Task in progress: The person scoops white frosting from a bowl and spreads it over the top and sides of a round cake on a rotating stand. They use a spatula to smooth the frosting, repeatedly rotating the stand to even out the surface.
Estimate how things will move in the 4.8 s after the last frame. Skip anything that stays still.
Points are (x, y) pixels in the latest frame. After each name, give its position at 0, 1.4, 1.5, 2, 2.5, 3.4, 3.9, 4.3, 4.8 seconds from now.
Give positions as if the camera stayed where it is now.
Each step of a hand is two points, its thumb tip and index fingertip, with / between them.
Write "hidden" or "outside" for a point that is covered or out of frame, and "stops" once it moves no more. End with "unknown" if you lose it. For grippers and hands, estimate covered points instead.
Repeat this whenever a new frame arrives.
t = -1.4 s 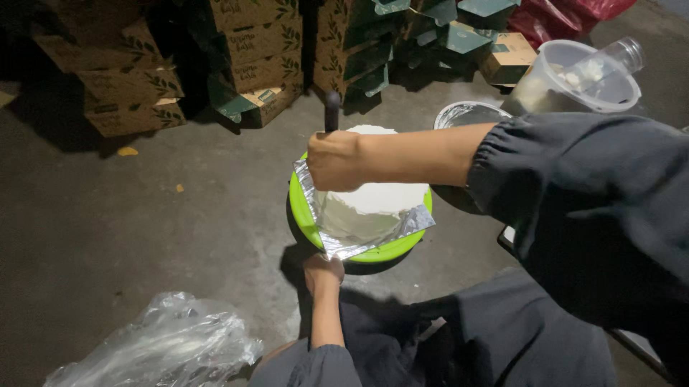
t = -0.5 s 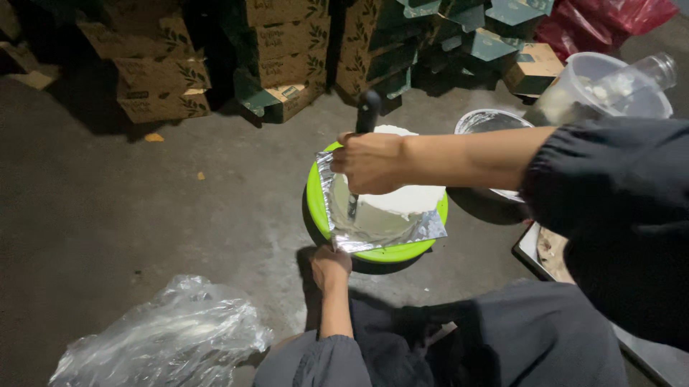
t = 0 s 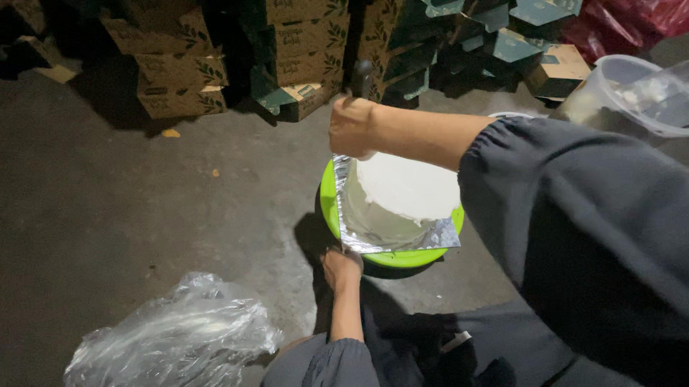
black-handled icing spatula: (360, 86) (373, 189) (384, 128) (372, 90) (383, 127) (434, 189) (357, 118) (342, 96) (366, 134)
white frosted cake on foil board: (401, 193) (401, 199) (403, 198) (401, 189) (400, 198) (392, 176) (386, 197) (379, 195) (390, 179)
left hand: (351, 246)/(342, 248) (329, 224)/(330, 231) (332, 225)/(332, 229) (333, 223)/(330, 227) (327, 218)/(326, 220) (317, 192)/(304, 195) (388, 252)/(386, 257) (381, 252)/(380, 251) (355, 240)/(345, 228)
right hand: (357, 151)/(364, 139) (402, 179)/(408, 170) (381, 182)/(388, 174) (359, 146)/(368, 138) (381, 181)/(386, 176) (472, 178)/(454, 177) (356, 180)/(361, 175) (350, 150)/(355, 141) (381, 196)/(381, 184)

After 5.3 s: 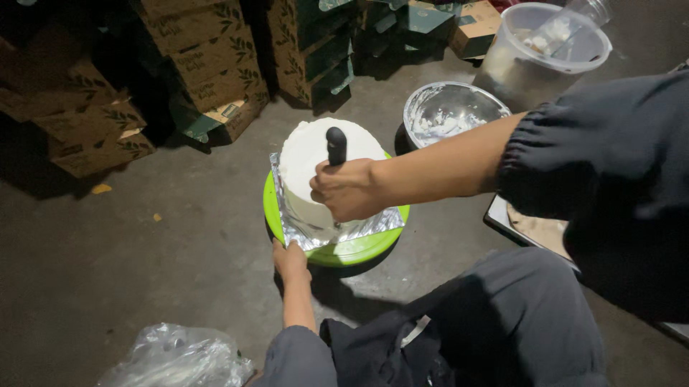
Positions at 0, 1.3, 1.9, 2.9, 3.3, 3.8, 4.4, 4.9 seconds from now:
black-handled icing spatula: (337, 154) (251, 110) (347, 142) (262, 106) (281, 137) (308, 155) (321, 124) (279, 96)
white frosted cake on foil board: (328, 174) (337, 184) (326, 166) (337, 181) (342, 188) (346, 159) (346, 180) (349, 175)
left hand: (293, 236)/(274, 231) (307, 237)/(296, 237) (291, 227)/(282, 222) (329, 241)/(324, 241) (311, 235)/(296, 240) (301, 229)/(294, 227) stops
right hand: (352, 198)/(354, 187) (273, 164)/(279, 154) (357, 191)/(359, 178) (283, 159)/(292, 149) (299, 192)/(298, 180) (329, 201)/(324, 188) (330, 186)/(333, 176) (284, 165)/(278, 137)

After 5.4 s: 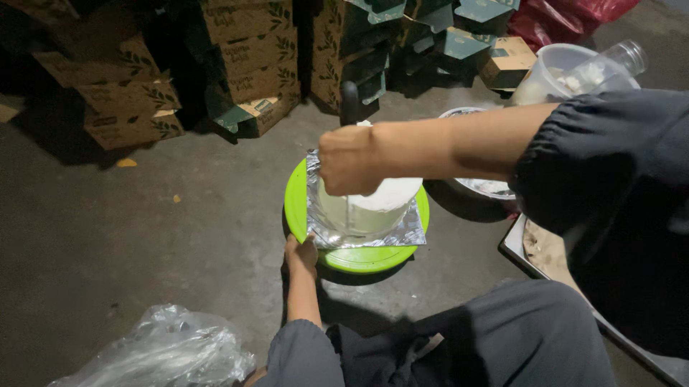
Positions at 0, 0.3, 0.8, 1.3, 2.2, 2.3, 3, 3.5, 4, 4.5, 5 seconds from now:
black-handled icing spatula: (349, 114) (334, 118) (320, 118) (389, 136) (346, 131) (362, 147) (447, 122) (346, 102) (323, 95) (350, 133) (430, 158)
white frosted cake on foil board: (371, 193) (369, 191) (366, 195) (357, 179) (375, 196) (372, 184) (371, 180) (376, 191) (372, 191) (376, 200) (371, 184)
left hand: (313, 230)/(305, 228) (313, 233)/(303, 232) (312, 231)/(299, 229) (305, 221)/(287, 223) (314, 225)/(298, 226) (313, 221)/(295, 223) (302, 210)/(281, 223) (351, 246)/(332, 246) (350, 249)/(329, 253) (328, 243)/(302, 240) (320, 238)/(285, 232)
right hand: (359, 177)/(359, 171) (336, 179)/(342, 168) (324, 171)/(329, 159) (394, 196)/(397, 189) (348, 186)/(353, 177) (361, 198)/(365, 188) (443, 181)/(443, 180) (335, 162)/(338, 156) (326, 156)/(323, 149) (355, 188)/(355, 183) (432, 205)/(438, 200)

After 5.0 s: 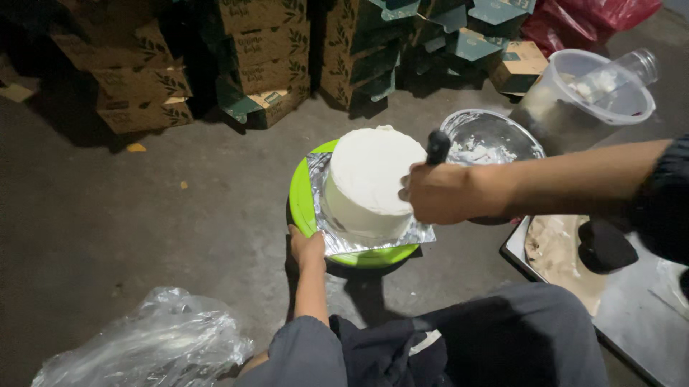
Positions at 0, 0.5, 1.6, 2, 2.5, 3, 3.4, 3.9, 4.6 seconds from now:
black-handled icing spatula: (435, 156) (346, 113) (377, 162) (435, 167) (352, 106) (316, 104) (319, 115) (337, 143) (376, 160)
white frosted cake on foil board: (375, 181) (379, 193) (374, 180) (369, 183) (374, 195) (376, 194) (374, 197) (371, 188) (366, 180)
left hand: (321, 231)/(287, 223) (321, 232)/(310, 228) (310, 221)/(293, 214) (302, 212)/(290, 216) (318, 233)/(318, 233) (337, 239)/(325, 241) (351, 246)/(334, 244) (339, 243)/(320, 237) (300, 229)/(316, 229)
right hand: (434, 203)/(440, 198) (343, 174)/(346, 165) (375, 212)/(375, 202) (429, 208)/(434, 202) (335, 169)/(342, 163) (320, 160)/(326, 149) (322, 170)/(328, 165) (345, 195)/(349, 187) (377, 213)/(378, 202)

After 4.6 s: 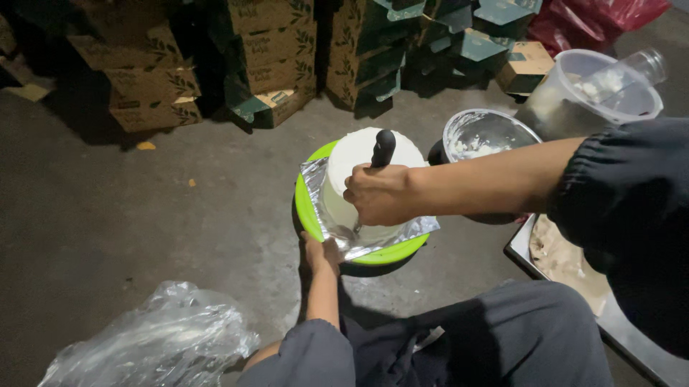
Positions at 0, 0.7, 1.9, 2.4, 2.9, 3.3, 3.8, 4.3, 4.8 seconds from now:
black-handled icing spatula: (381, 157) (365, 197) (396, 163) (455, 98) (314, 99) (343, 130) (420, 146) (351, 159) (314, 103)
left hand: (306, 226)/(322, 227) (305, 221)/(310, 217) (319, 224)/(314, 222) (299, 228)/(308, 233) (346, 243)/(345, 238) (336, 236)/(329, 241) (313, 219)/(299, 221) (322, 224)/(328, 230) (351, 240)/(327, 245)
right hand: (382, 209)/(383, 199) (392, 176)/(391, 169) (399, 205)/(402, 193) (434, 171)/(424, 173) (320, 158)/(322, 144) (348, 184)/(352, 176) (424, 190)/(428, 183) (386, 144)/(377, 142) (317, 156)/(320, 150)

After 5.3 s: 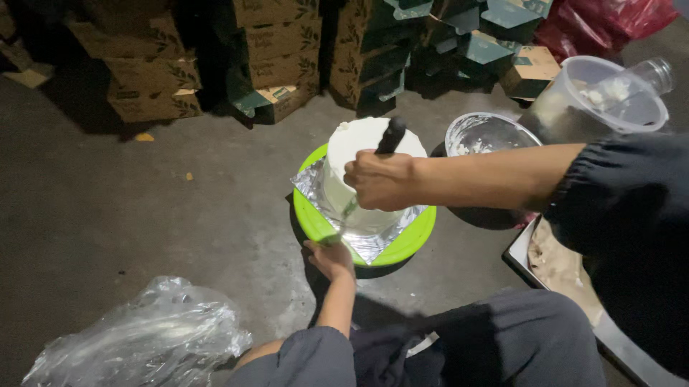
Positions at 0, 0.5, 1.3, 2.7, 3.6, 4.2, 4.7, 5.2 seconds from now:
black-handled icing spatula: (388, 144) (453, 145) (325, 97) (342, 90) (403, 157) (372, 181) (330, 105) (391, 158)
white frosted cake on foil board: (370, 174) (373, 171) (376, 185) (381, 188) (378, 179) (377, 185) (377, 194) (373, 182)
left hand: (326, 230)/(295, 230) (306, 215)/(288, 214) (359, 248)/(341, 245) (356, 244)/(356, 251) (323, 234)/(322, 236) (298, 224)/(311, 223) (363, 250)/(368, 249) (329, 240)/(334, 243)
right hand: (383, 190)/(388, 183) (444, 184)/(448, 178) (324, 151)/(327, 146) (326, 146)/(329, 139) (400, 204)/(405, 196) (400, 178)/(397, 173) (321, 167)/(328, 159) (391, 202)/(394, 195)

